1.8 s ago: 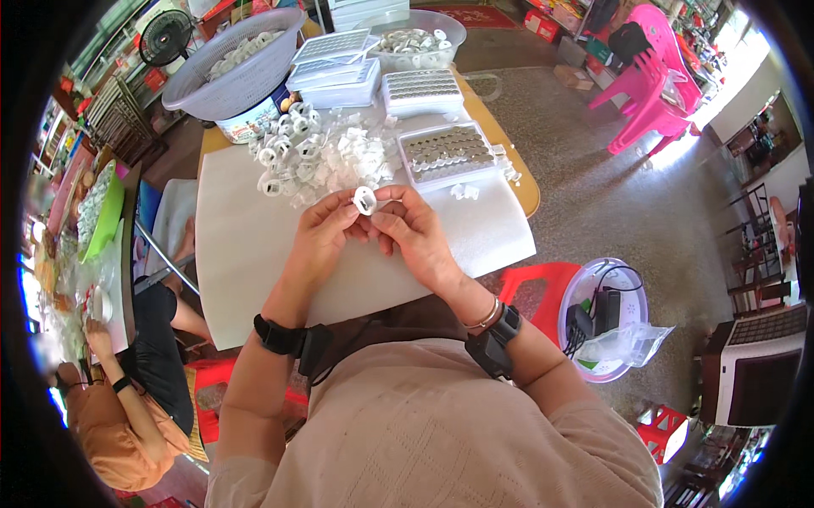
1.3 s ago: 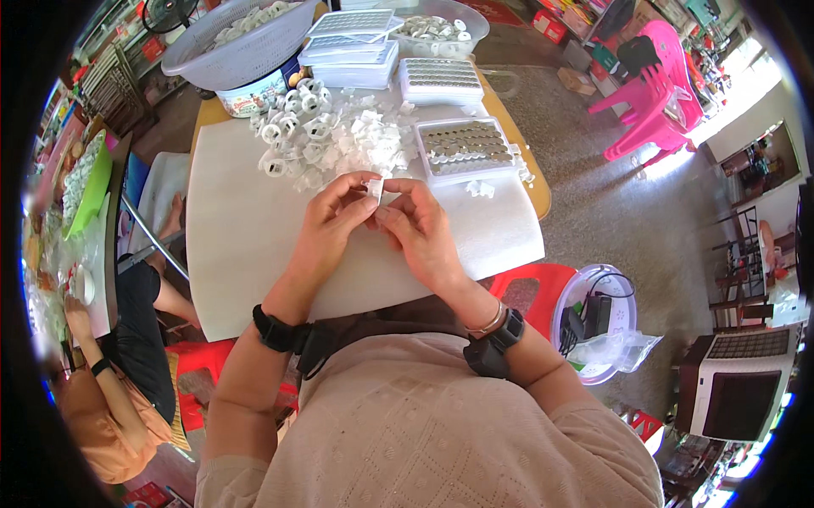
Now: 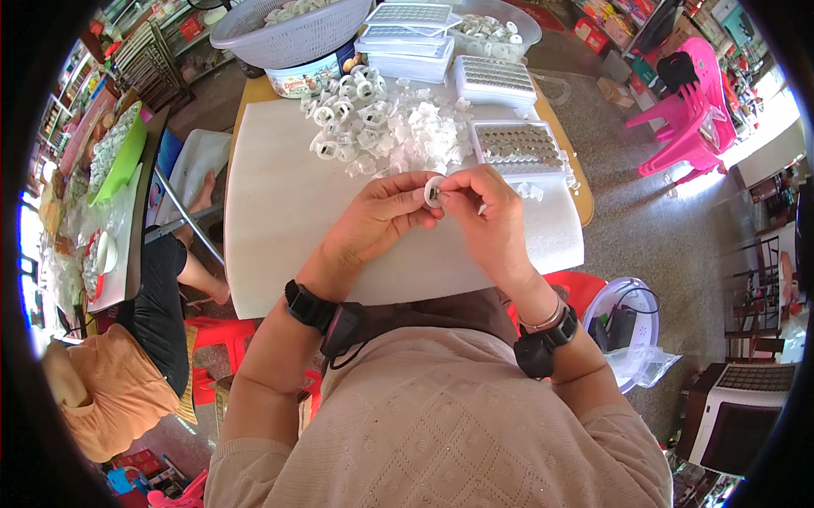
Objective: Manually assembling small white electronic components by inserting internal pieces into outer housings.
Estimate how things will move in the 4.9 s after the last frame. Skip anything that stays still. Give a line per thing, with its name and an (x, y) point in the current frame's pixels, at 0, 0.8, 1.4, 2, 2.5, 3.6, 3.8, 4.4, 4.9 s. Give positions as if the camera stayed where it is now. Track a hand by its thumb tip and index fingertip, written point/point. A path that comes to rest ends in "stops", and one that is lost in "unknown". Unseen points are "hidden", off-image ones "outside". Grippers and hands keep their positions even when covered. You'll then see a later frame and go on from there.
white round plastic housing: (434, 192) (418, 172) (427, 181) (432, 185) (432, 188) (439, 200) (437, 196) (430, 197) (434, 203)
silver button battery: (438, 193) (419, 175) (428, 184) hidden hidden hidden hidden hidden hidden
left hand: (419, 189)/(441, 179) (402, 176)/(420, 160) (413, 183)/(432, 168) (417, 185)/(440, 170) (420, 188)/(443, 173) (429, 200)/(449, 188) (424, 194)/(441, 186) stops
right hand: (450, 194)/(449, 187) (522, 150)/(522, 145) (503, 152)/(504, 149) (450, 190)/(453, 186) (451, 191)/(453, 184) (455, 200)/(453, 187) (449, 198)/(449, 179) (443, 206)/(445, 185) (440, 214)/(441, 191)

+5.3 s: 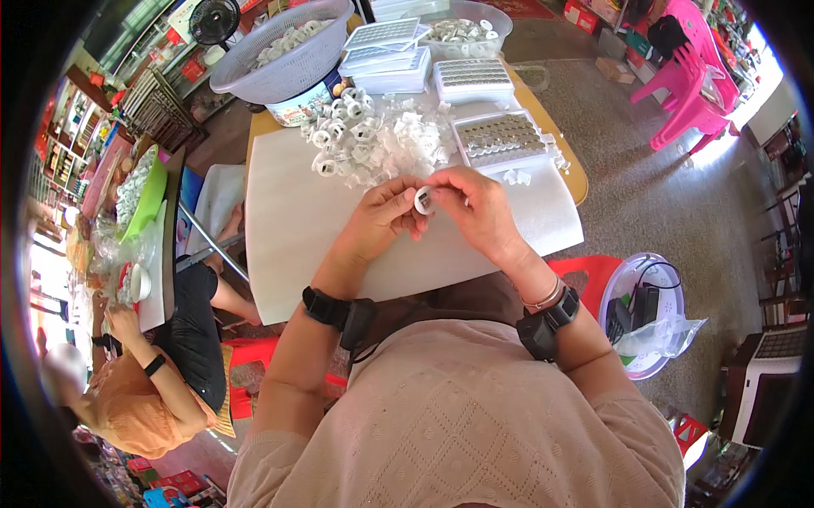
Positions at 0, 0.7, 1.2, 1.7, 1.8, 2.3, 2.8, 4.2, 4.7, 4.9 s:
white round plastic housing: (424, 199) (385, 194) (393, 201) (393, 200) (392, 200) (393, 199) (391, 200) (402, 211) stops
small translucent plastic cover: hidden hidden (432, 192) (429, 224) (428, 231) (426, 231) (423, 231) (403, 209) stops
left hand: (408, 190)/(429, 186) (377, 201)/(386, 185) (385, 208)/(396, 194) (382, 208)/(396, 193) (382, 207)/(396, 192) (382, 206)/(395, 190) (382, 208)/(394, 190) (393, 214)/(405, 196) stops
right hand: (441, 193)/(437, 176) (433, 181)/(431, 171) (446, 192)/(443, 186) (442, 221)/(436, 217) (439, 221)/(432, 218) (440, 229)/(432, 222) (434, 234)/(434, 228) (417, 213)/(415, 200) stops

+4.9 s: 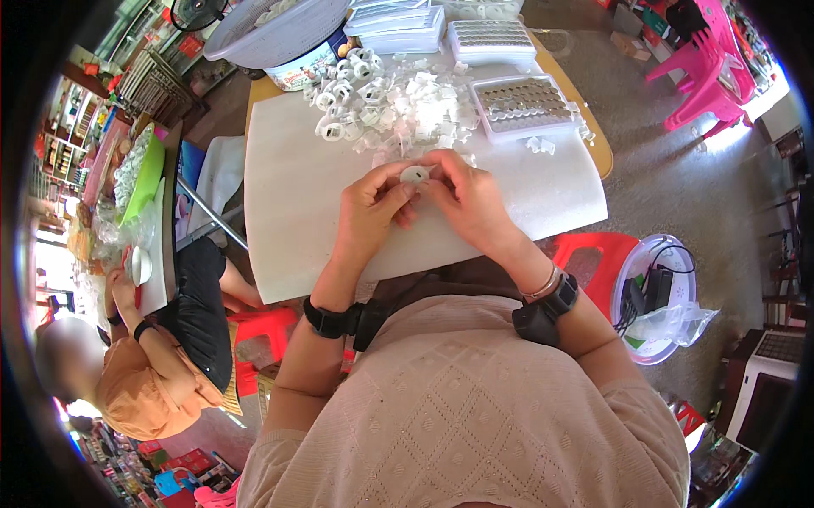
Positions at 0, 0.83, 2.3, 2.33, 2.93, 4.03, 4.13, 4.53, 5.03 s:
white round plastic housing: (415, 178) (418, 171) (441, 71) (445, 47) hidden hidden hidden hidden hidden
white round plastic housing: hidden hidden hidden hidden (339, 132) (366, 171) (364, 165) (366, 169) (393, 182)
left hand: (409, 186)/(415, 165) (416, 179)/(421, 166) (429, 64)/(433, 69) (430, 39)/(433, 40) (336, 122)/(340, 117) (354, 176)/(362, 159) (353, 173)/(361, 154) (352, 177)/(363, 154) (369, 175)/(396, 170)
right hand: (433, 184)/(430, 167) (435, 176)/(436, 171) (444, 177)/(439, 176) (444, 178)/(438, 176) (444, 178)/(437, 176) (447, 167)/(440, 168) (448, 168)/(441, 168) (449, 171)/(443, 170) (414, 170)/(411, 156)

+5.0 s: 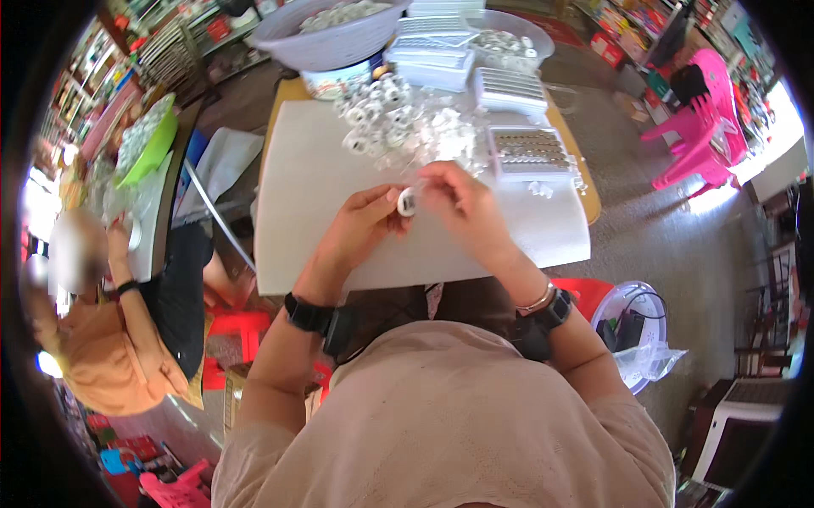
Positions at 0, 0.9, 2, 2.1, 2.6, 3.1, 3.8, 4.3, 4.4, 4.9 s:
white round plastic housing: (407, 202) (417, 187) (423, 190) (423, 192) (424, 198) (422, 192) (429, 191) (431, 196) stops
left hand: (388, 191)/(410, 192) (401, 178)/(419, 178) (407, 180)/(427, 181) (408, 182)/(428, 183) (413, 188)/(432, 192) (407, 180)/(426, 184) (414, 183)/(433, 183) (421, 186)/(439, 189) stops
right hand: (430, 193)/(429, 181) (520, 156)/(518, 153) (435, 187)/(440, 182) (435, 189)/(440, 184) (435, 195)/(434, 187) (509, 159)/(510, 156) (445, 188)/(448, 185) (443, 193)/(442, 183) stops

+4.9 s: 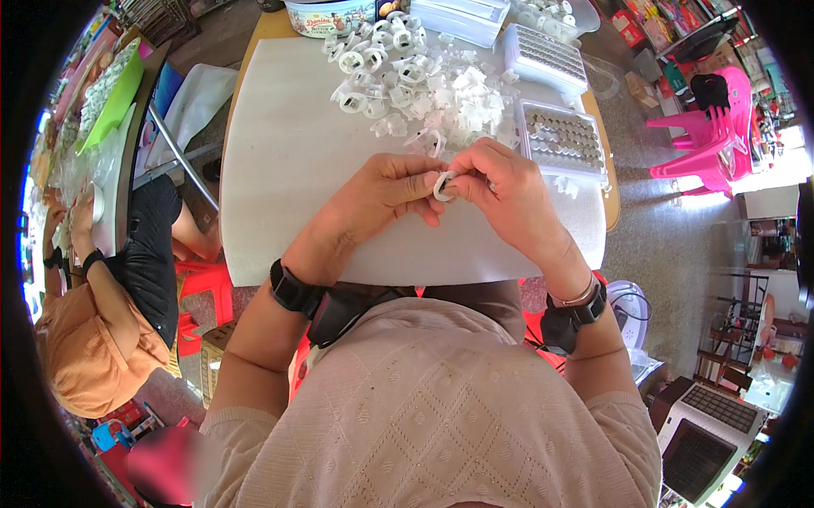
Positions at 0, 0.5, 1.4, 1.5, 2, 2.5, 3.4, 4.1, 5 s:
white round plastic housing: (445, 185) (443, 175) (445, 167) (445, 168) (445, 165) (443, 170) (420, 132) (424, 139) (426, 142)
small translucent plastic cover: hidden hidden hidden hidden hidden hidden (477, 171) (493, 178) (480, 185)
left hand: (438, 172)/(456, 174) (429, 163)/(450, 164) (432, 153)/(449, 159) (431, 153)/(449, 158) (430, 154)/(446, 155) (428, 149)/(449, 158) (395, 126)/(421, 132) (401, 135)/(425, 137) (402, 137)/(426, 133)
right hand: (458, 183)/(460, 172) (460, 174)/(452, 163) (454, 175)/(450, 158) (454, 175)/(449, 157) (452, 182)/(457, 142) (463, 166)/(465, 144) (491, 177)/(486, 171) (513, 185)/(509, 179) (503, 189)/(498, 177)

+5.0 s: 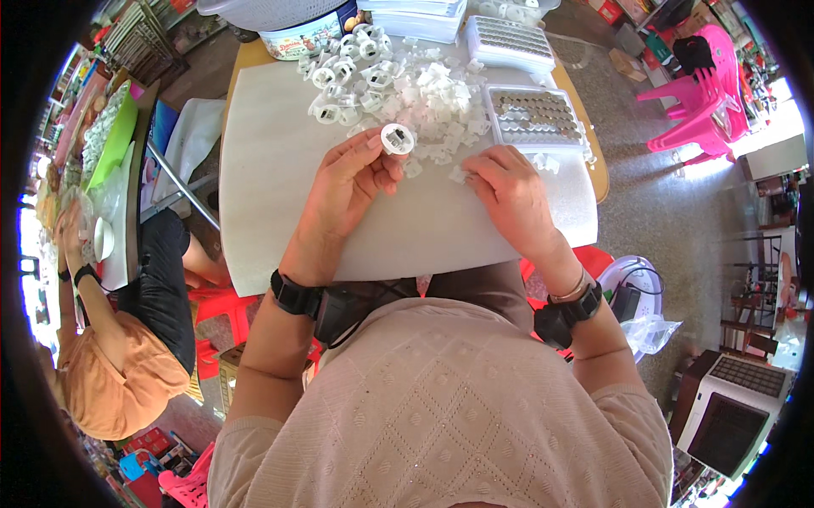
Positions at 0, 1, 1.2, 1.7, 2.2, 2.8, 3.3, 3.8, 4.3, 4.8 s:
white round plastic housing: (397, 140) (418, 159) (422, 159) (420, 165) (416, 163) outside hidden hidden hidden hidden
white round plastic housing: hidden hidden hidden hidden hidden hidden (371, 147) (437, 179) (454, 168) (455, 162)
small translucent plastic cover: (458, 174) (421, 158) (422, 159) (421, 161) (416, 160) hidden hidden hidden hidden hidden
left hand: (373, 138)/(397, 131) (399, 159)/(417, 146) (402, 159)/(422, 149) (413, 169)/(416, 152) (407, 171)/(409, 161) outside (371, 149)/(371, 134) (414, 189)/(432, 180) (444, 169)/(459, 151) (438, 158)/(455, 150)
right hand: (481, 174)/(474, 163) (446, 163)/(443, 154) (445, 158)/(446, 147) (435, 174)/(437, 159) (438, 175)/(439, 158) (468, 182)/(461, 175) (472, 182)/(466, 174) (454, 176)/(448, 167) (474, 166)/(473, 160) (552, 122)/(551, 115)

